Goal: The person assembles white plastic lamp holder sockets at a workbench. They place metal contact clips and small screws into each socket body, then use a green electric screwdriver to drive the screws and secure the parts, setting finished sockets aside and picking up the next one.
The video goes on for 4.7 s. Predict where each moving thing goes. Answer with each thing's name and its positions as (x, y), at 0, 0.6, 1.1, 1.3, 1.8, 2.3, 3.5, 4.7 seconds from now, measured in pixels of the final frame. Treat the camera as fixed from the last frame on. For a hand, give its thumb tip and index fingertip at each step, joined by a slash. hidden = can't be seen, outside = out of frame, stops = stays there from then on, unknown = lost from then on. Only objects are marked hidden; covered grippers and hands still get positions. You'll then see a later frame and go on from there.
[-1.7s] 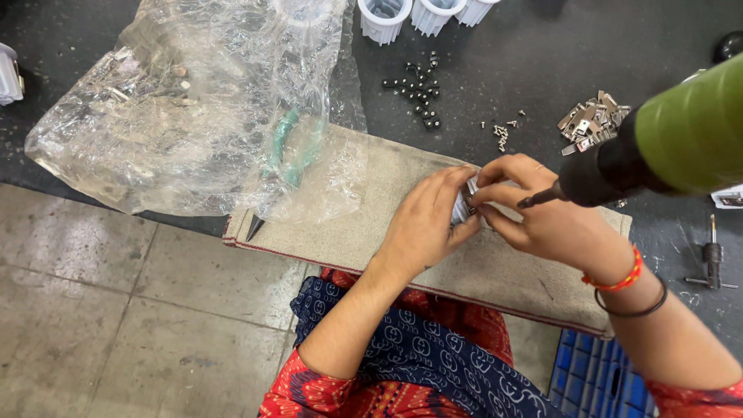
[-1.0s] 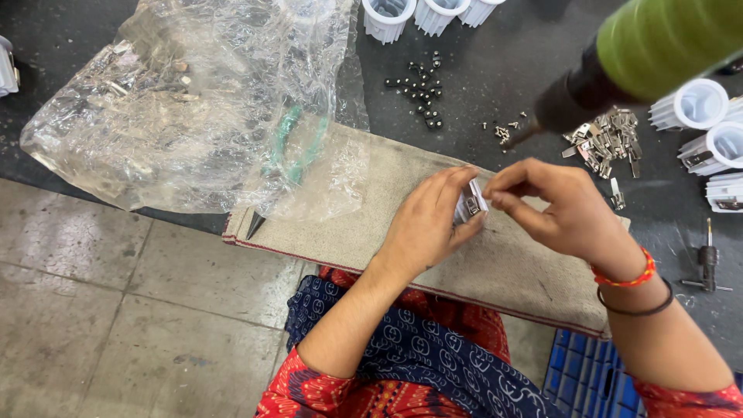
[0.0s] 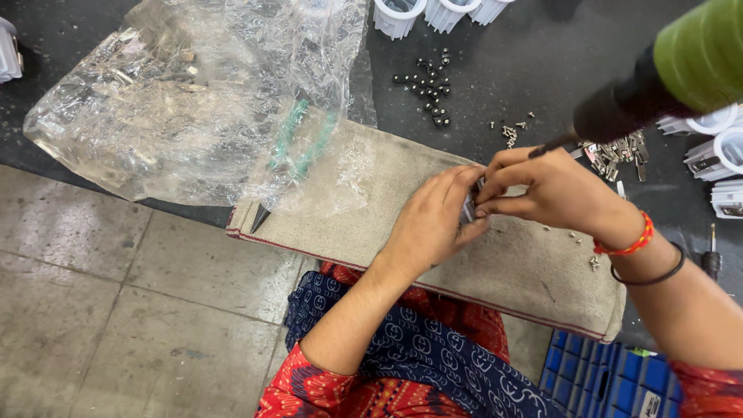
green electric screwdriver: (697, 60) (697, 60) (697, 60) (697, 60) (725, 81) outside (675, 204) (696, 207)
right hand: (489, 211)/(485, 200) (485, 206)/(490, 196) (485, 197)/(488, 188) (616, 98)/(614, 76) outside (738, 132)/outside (687, 191)/(684, 177) (607, 189)/(650, 164)

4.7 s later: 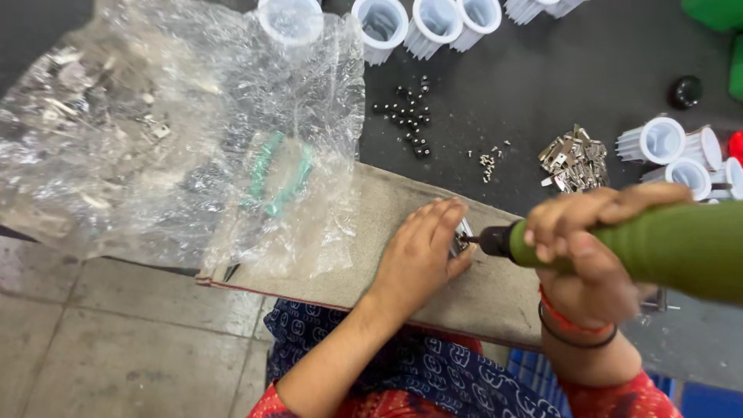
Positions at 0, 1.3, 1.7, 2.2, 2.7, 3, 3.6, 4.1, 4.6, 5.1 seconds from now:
green electric screwdriver: (656, 246) (664, 237) (658, 232) outside (557, 57) stops
white ribbed plastic socket: (460, 237) (430, 229) (429, 229) (427, 227) (425, 226) (427, 226) (427, 225) (427, 221) (428, 225) (431, 229)
metal contact clip: hidden hidden hidden hidden hidden hidden (495, 177) (443, 216) (437, 219) (436, 229)
left hand: (471, 251)/(459, 204) (443, 250)/(435, 191) (442, 252)/(435, 189) (442, 241)/(429, 189) (440, 239)/(423, 188) (441, 240)/(423, 187) (441, 240)/(423, 186) (439, 243)/(428, 187) (443, 247)/(431, 187) (445, 241)/(442, 193)
right hand: (582, 233)/(619, 210) (538, 225)/(572, 208) (528, 219)/(564, 200) (570, 221)/(593, 158) (553, 160)/(552, 145) (536, 173)/(548, 157) (500, 194)/(506, 172) (448, 240)/(455, 219) (438, 233)/(447, 220) (478, 167)/(476, 155)

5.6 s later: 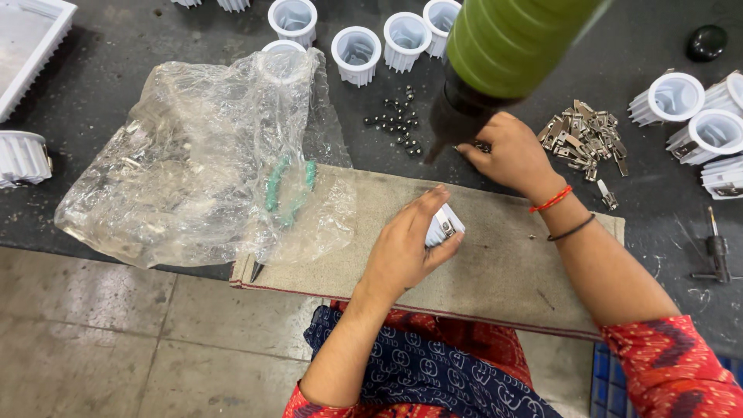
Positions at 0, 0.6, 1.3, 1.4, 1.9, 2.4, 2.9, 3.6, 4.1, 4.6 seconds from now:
green electric screwdriver: (517, 35) (517, 35) (517, 35) (517, 35) (517, 35) (517, 35) (637, 171) (615, 184) (604, 183) (600, 181)
white ribbed plastic socket: (442, 225) (442, 224) (442, 226) (443, 226) (449, 223) (454, 220) stops
left hand: (460, 235)/(443, 192) (460, 234)/(439, 188) (461, 237)/(443, 190) (462, 238)/(443, 190) (466, 238)/(446, 189) (471, 228)/(446, 186) stops
right hand: (465, 151)/(467, 142) (462, 153)/(465, 145) (459, 227)/(454, 218) (461, 228)/(454, 220) (483, 233)/(457, 222) (577, 159)/(559, 151) (606, 157)/(605, 150) (566, 174)/(586, 168) (568, 166)/(587, 162) (567, 161)/(588, 152)

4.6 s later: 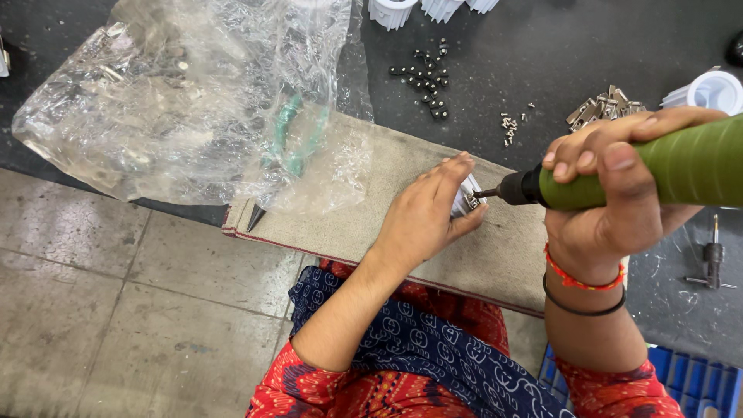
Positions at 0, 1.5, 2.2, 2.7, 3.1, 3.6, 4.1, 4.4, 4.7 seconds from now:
green electric screwdriver: (668, 168) outside outside stops
white ribbed plastic socket: (467, 196) (459, 195) (453, 186) (453, 186) (450, 188) (451, 191) (451, 193) stops
metal contact clip: (471, 200) (464, 197) (459, 180) (459, 178) (459, 188) (458, 186) (457, 185) (460, 191) (461, 195)
left hand: (485, 209)/(466, 161) (475, 208)/(459, 160) (468, 203)/(458, 153) (469, 203)/(458, 153) (468, 205)/(456, 154) (468, 208)/(459, 155) (465, 213)/(457, 158) (467, 210)/(455, 160) (473, 206)/(456, 159)
right hand: (618, 144)/(640, 139) (584, 179)/(623, 103) (485, 198)/(465, 187) (483, 203)/(465, 189) (474, 208)/(475, 195) (469, 207)/(468, 189) (477, 208)/(472, 197) (482, 211)/(475, 199) (677, 85)/(699, 63)

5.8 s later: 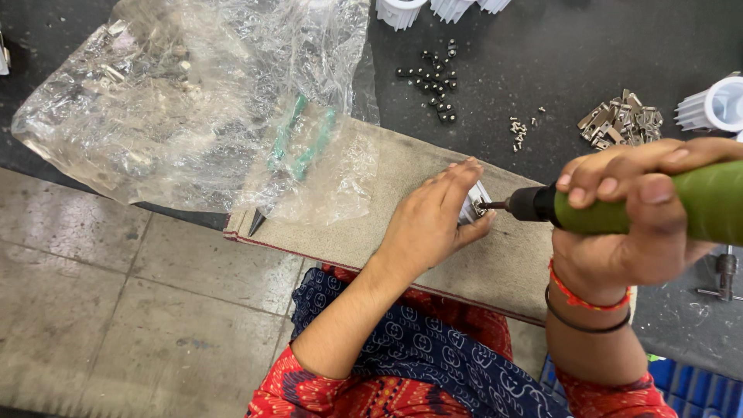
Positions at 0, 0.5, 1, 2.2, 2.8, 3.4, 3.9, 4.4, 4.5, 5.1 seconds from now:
green electric screwdriver: (673, 203) (674, 212) (698, 259) outside outside outside outside (727, 49) (735, 66) (678, 186)
white ribbed plastic socket: (474, 203) (478, 207) (488, 220) (461, 226) outside outside outside outside outside hidden
white ribbed plastic socket: (401, 10) (401, 10) (401, 10) (401, 10) (401, 10) outside (432, 201) (451, 211) (456, 212) (463, 220)
metal contact clip: (479, 207) (484, 212) (494, 230) (470, 223) hidden hidden hidden hidden hidden hidden
small silver screw: (481, 206) (486, 210) (497, 228) hidden hidden hidden hidden hidden hidden hidden
left hand: (491, 217)/(474, 167) (494, 223)/(478, 173) (505, 243)/(489, 194) (471, 244)/(465, 176) (446, 226)/(449, 192) outside (427, 165)/(421, 160) (455, 234)/(480, 177) (472, 235)/(467, 167) (475, 241)/(473, 195)
right hand: (657, 178)/(673, 164) (633, 192)/(666, 179) (659, 249)/(704, 224) (467, 236)/(488, 222) (736, 244)/outside outside outside (665, 110)/(721, 40) (628, 134)/(672, 88) (590, 182)/(638, 157)

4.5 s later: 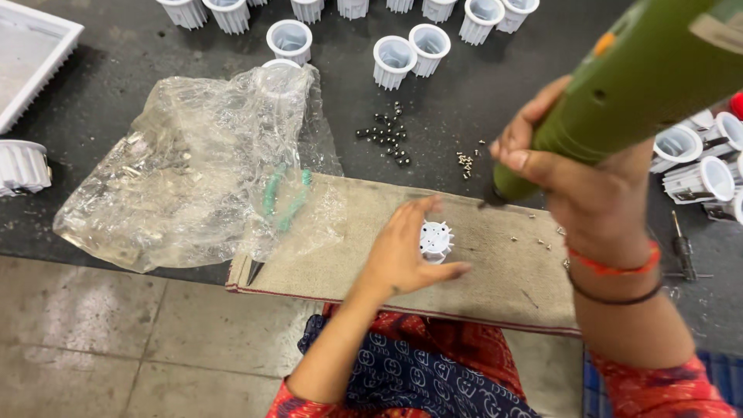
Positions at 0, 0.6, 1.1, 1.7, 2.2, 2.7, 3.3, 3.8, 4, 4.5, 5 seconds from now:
green electric screwdriver: (621, 87) (616, 186) (610, 167) (595, 174) (630, 172) (620, 183) (611, 192) (611, 197) (606, 191) (598, 168) (609, 169)
small black screw: hidden hidden hidden hidden (374, 150) (439, 235) (441, 240) (442, 239) (443, 240) (443, 239) (435, 239)
left hand: (453, 259)/(434, 200) (457, 265)/(446, 224) (450, 272)/(449, 208) (367, 140)/(367, 125) (378, 152)/(373, 146) (435, 243)/(433, 234) (430, 252)/(434, 243) (434, 246)/(434, 242) (434, 247)/(434, 243) (436, 245)/(438, 239) (456, 262)/(425, 219)
right hand: (524, 153)/(542, 117) (517, 195)/(547, 169) (506, 187)/(536, 161) (481, 195)/(509, 172) (527, 187)/(563, 160) (530, 188)/(567, 165) (512, 196)/(550, 171) (515, 194)/(554, 173) (507, 196)/(545, 172) (496, 191)/(530, 166) (510, 188)/(544, 160)

